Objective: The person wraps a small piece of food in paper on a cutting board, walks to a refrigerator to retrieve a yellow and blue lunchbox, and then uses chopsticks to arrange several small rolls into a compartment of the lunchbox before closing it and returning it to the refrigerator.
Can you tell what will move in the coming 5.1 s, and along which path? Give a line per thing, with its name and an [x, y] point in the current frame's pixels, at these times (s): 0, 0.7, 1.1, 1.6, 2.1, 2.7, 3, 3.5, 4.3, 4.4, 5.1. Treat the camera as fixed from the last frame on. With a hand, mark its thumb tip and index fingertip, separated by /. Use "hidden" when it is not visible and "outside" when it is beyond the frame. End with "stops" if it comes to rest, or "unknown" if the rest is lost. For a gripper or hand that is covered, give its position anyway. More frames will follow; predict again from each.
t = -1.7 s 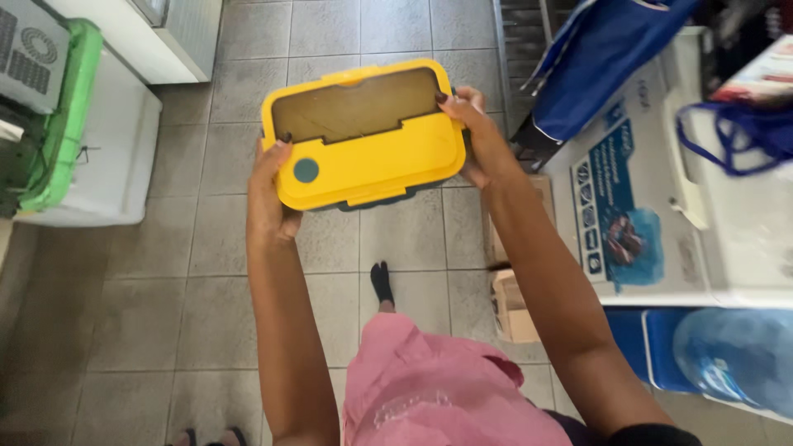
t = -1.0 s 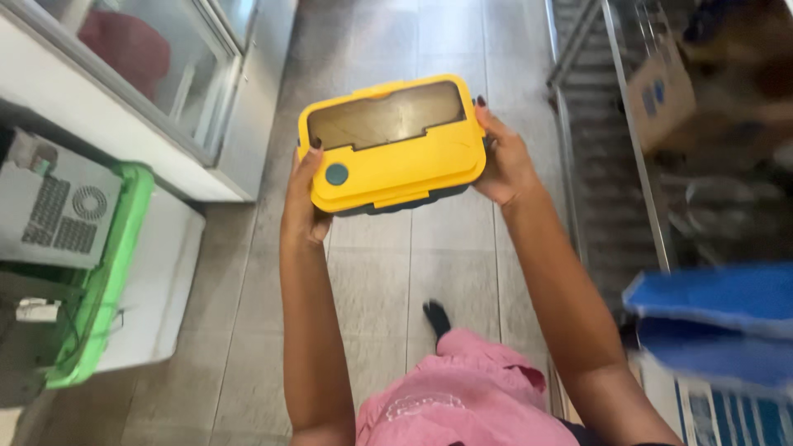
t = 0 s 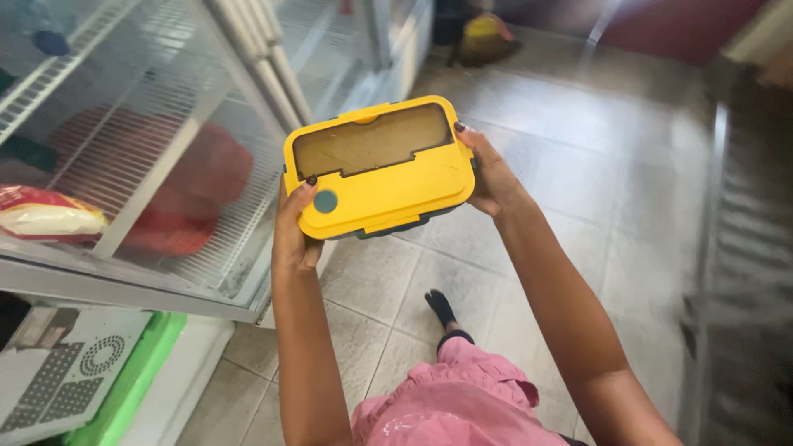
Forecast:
yellow and blue lunchbox: [379, 170] [228, 71] [231, 75] [311, 33] outside outside outside outside outside stops
glass refrigerator door with white handle: [325, 56] outside outside outside outside outside outside outside outside outside outside
left hand: [310, 188]/[307, 161] [191, 111]/[173, 102] [196, 115]/[174, 107] [280, 71]/[255, 66] outside outside outside outside outside outside outside
right hand: [462, 126]/[432, 132] outside outside outside outside outside outside outside outside outside outside

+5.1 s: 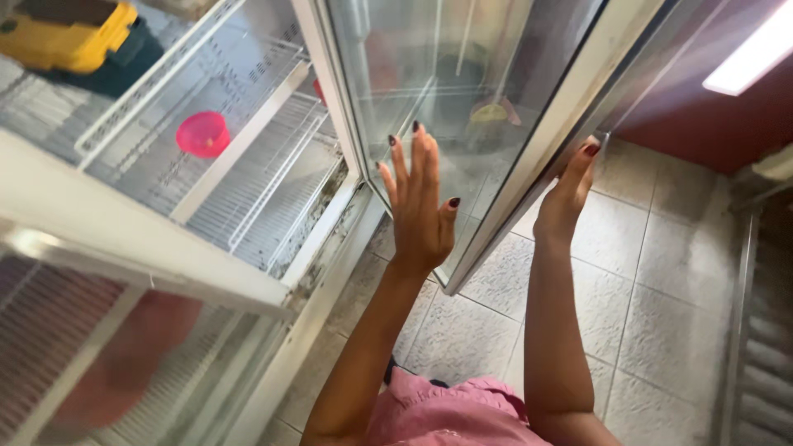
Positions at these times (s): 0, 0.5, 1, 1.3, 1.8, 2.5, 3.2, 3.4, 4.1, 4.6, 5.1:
glass refrigerator door with white handle: [477, 118] [339, 169] [281, 161] [273, 148] hidden hidden hidden hidden hidden hidden hidden
left hand: [450, 200]/[427, 144] [305, 294]/[246, 262] [149, 306]/[79, 295] [101, 308]/[21, 304] outside unknown
right hand: [597, 154]/[571, 146] [375, 237]/[379, 196] [170, 227]/[162, 203] [140, 201]/[134, 173] outside unknown

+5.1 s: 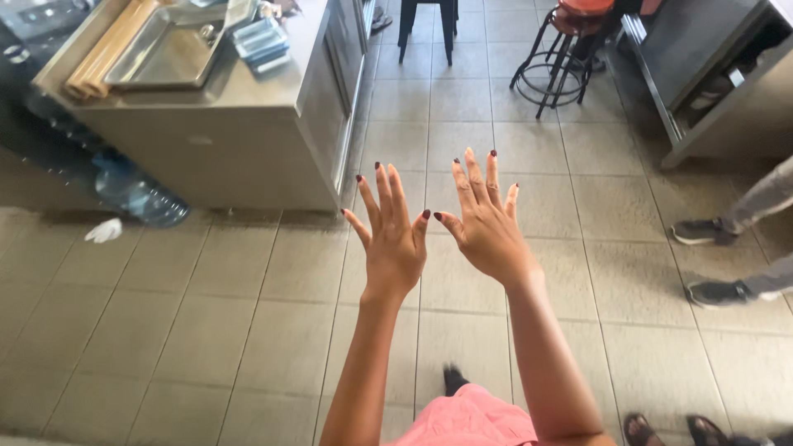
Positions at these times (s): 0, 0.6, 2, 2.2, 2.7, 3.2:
left hand: [425, 210]/[389, 169] [397, 8]/outside outside outside outside outside
right hand: [438, 213]/[456, 163] [400, 5]/outside outside outside outside outside

